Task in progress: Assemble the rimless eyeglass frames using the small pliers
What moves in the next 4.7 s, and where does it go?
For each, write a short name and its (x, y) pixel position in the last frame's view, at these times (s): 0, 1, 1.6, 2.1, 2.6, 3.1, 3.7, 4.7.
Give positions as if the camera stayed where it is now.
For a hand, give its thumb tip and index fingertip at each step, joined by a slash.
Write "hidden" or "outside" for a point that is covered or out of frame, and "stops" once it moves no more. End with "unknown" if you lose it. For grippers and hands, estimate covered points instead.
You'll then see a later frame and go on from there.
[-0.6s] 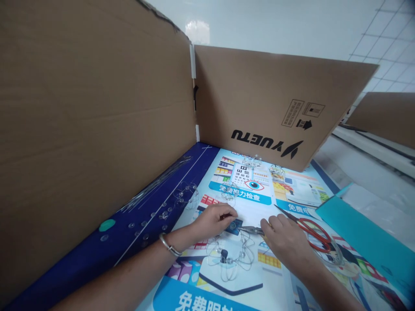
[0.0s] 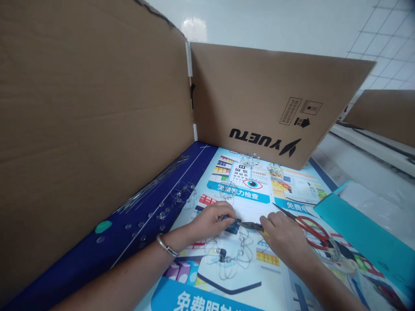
small yellow-handled pliers: (257, 227) (258, 228) (258, 229) (257, 227) (251, 230) (251, 229) (252, 231) (251, 233)
left hand: (233, 219)/(237, 220) (236, 225)/(241, 226) (236, 224)/(241, 225) (233, 220)/(234, 222) (234, 222)/(235, 225) (234, 225)/(236, 227) (233, 222)/(233, 226) (233, 223)/(232, 228)
right hand: (266, 228)/(262, 223) (263, 231)/(265, 229) (261, 233)/(265, 229) (259, 231)/(261, 227) (254, 233)/(255, 228) (254, 233)/(254, 226) (258, 235)/(259, 230) (259, 237)/(258, 233)

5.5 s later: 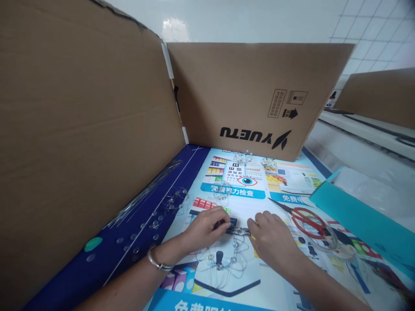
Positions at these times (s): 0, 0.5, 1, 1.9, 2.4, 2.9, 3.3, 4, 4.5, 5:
small yellow-handled pliers: (246, 232) (248, 231) (250, 230) (248, 233) (252, 241) (248, 241) (249, 237) (250, 237) (246, 236) (246, 237)
right hand: (256, 232)/(253, 230) (259, 231)/(256, 230) (259, 232)/(257, 229) (257, 234)/(255, 230) (256, 245)/(260, 243) (253, 242)/(256, 243) (260, 237)/(258, 239) (255, 241)/(258, 238) (255, 239)/(253, 236) (255, 237)/(252, 235)

